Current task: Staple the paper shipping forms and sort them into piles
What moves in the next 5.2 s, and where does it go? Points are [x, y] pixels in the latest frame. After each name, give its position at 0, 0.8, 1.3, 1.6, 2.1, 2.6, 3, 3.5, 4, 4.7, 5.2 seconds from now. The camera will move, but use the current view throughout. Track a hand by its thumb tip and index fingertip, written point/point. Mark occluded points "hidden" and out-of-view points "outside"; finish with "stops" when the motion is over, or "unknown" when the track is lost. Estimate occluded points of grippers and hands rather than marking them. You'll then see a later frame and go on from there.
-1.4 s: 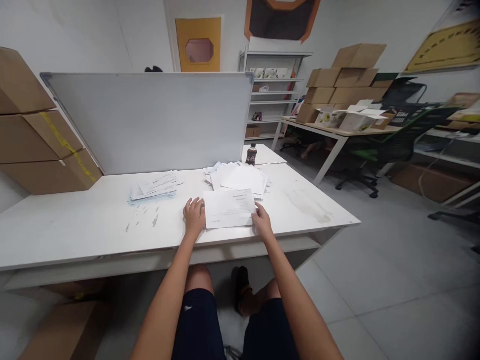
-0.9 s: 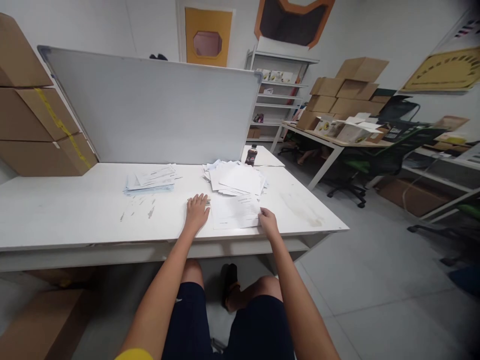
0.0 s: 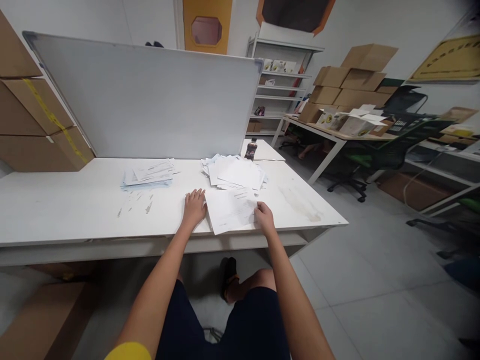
white printed shipping form set: [232, 210] [231, 207] [233, 207] [233, 207] [233, 207] [233, 206] [240, 192] [240, 175] [240, 170] stops
densely printed shipping form set: hidden hidden hidden hidden hidden hidden hidden hidden hidden [167, 172] [174, 180]
right hand: [256, 209]/[253, 205] [256, 210]/[255, 201] [259, 210]/[257, 202] [258, 211]/[257, 202] [257, 209]/[256, 201] [257, 209]/[257, 202] [265, 196]/[268, 187] [243, 190]/[242, 192] [234, 190]/[235, 189] [230, 191]/[235, 187] [230, 191]/[234, 187]

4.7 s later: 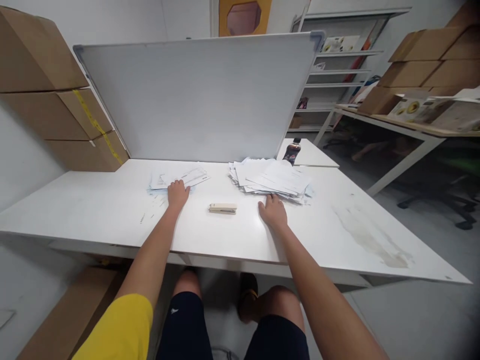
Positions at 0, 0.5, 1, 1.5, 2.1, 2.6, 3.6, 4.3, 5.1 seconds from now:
densely printed shipping form set: [189, 178] [196, 188] [203, 185] [203, 185] [184, 197] [207, 213] [208, 205] [221, 201] [221, 203]
left hand: [189, 186]/[183, 184] [197, 198]/[191, 190] [185, 190]/[179, 184] [181, 183]/[175, 183] [157, 194]/[159, 200] [172, 205]/[174, 216] [176, 197]/[176, 209] [200, 207]/[199, 203] [211, 222]/[208, 215]
right hand: [261, 201]/[268, 195] [261, 202]/[266, 196] [261, 202]/[266, 196] [261, 200]/[266, 194] [268, 200]/[266, 197] [233, 223]/[240, 203] [233, 214]/[231, 210] [253, 208]/[249, 208] unknown

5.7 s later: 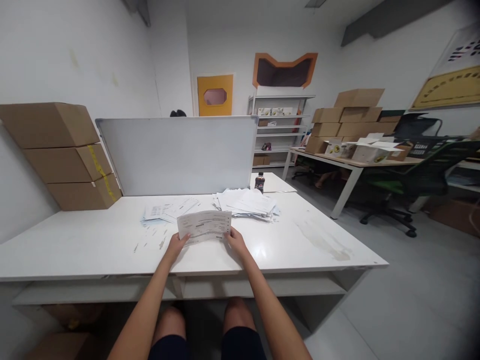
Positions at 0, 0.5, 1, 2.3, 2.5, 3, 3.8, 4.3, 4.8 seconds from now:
densely printed shipping form set: [204, 225] [240, 235] [241, 239] [236, 246] [237, 245] [238, 242] [237, 242] stops
left hand: [192, 234]/[192, 233] [199, 236]/[203, 232] [203, 237]/[210, 227] [202, 241]/[208, 231] [204, 241]/[208, 230] [205, 239]/[208, 230] [205, 240]/[208, 230] [206, 240]/[208, 230] [207, 241]/[216, 227]
right hand: [225, 234]/[222, 231] [263, 244]/[262, 243] [263, 246]/[262, 245] [260, 249]/[258, 248] [261, 248]/[258, 248] [262, 248]/[259, 246] [262, 246]/[259, 245] stops

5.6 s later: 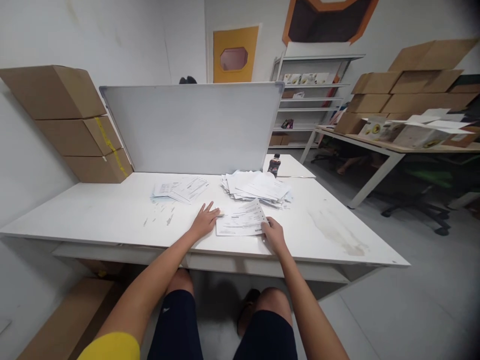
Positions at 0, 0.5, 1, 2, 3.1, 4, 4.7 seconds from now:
densely printed shipping form set: [241, 219] [244, 214] [259, 185] [253, 187] stops
blank-backed white form set: hidden hidden hidden [194, 189] [205, 228] [231, 213] [236, 210]
left hand: [215, 218]/[223, 212] [215, 217]/[221, 210] [214, 214]/[213, 201] [196, 200]/[191, 199] [190, 206]/[194, 211] [205, 216]/[204, 207] [204, 216]/[207, 218]
right hand: [264, 224]/[260, 223] [268, 221]/[265, 219] [275, 198]/[278, 196] [247, 211]/[247, 210] [235, 229]/[237, 221] [249, 222]/[253, 218] [259, 223]/[259, 222]

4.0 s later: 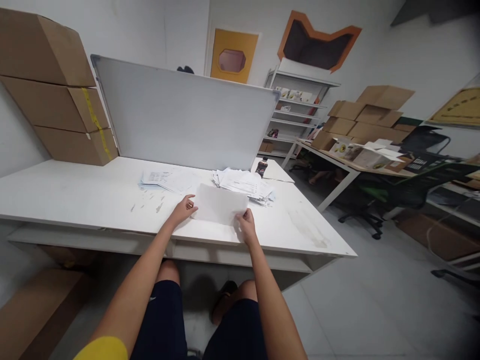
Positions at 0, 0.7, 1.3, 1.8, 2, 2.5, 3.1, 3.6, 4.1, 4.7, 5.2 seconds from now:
blank-backed white form set: [221, 205] [227, 202] [235, 210] [231, 213] [231, 212] [228, 214] [233, 214] [236, 214] [231, 214] [258, 168] [241, 184]
left hand: [197, 206]/[196, 198] [196, 205]/[198, 208] [200, 212]/[206, 201] [199, 211]/[206, 200] [200, 212]/[209, 203] [201, 212]/[209, 203] [200, 212]/[208, 204] [203, 211]/[209, 205] [199, 210]/[207, 203] [199, 210]/[208, 203] [199, 212]/[206, 209]
right hand: [238, 214]/[241, 211] [247, 215]/[247, 214] [256, 223]/[255, 223] [254, 222]/[253, 222] [252, 221]/[251, 218] [248, 222]/[250, 210] [212, 203]/[208, 201] [211, 204]/[210, 206] [225, 237]/[224, 223] [263, 181]/[260, 174] [204, 180]/[203, 179]

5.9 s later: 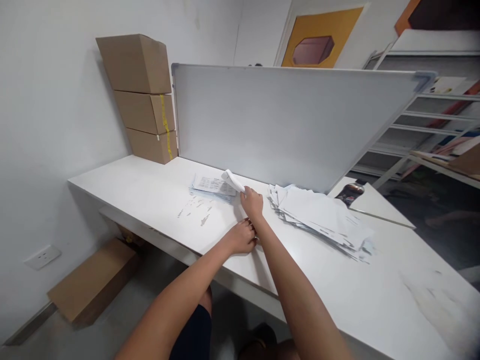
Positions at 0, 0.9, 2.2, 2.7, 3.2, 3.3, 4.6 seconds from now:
lightly printed white form set: [235, 183] [234, 197] [241, 196] [240, 197] [241, 197] [241, 197] outside
beige stapler: [253, 236] [256, 244] [257, 243] stops
left hand: [256, 240]/[259, 237] [255, 244]/[255, 245] [257, 245]/[256, 245] [256, 245]/[255, 245] [257, 244]/[257, 245] [257, 244]/[257, 244] [237, 306]/[239, 273]
right hand: [244, 193]/[243, 190] [239, 210]/[240, 205] [240, 207]/[241, 205] [239, 210]/[240, 205] [240, 211]/[241, 203] [241, 210]/[241, 203] outside/[283, 357]

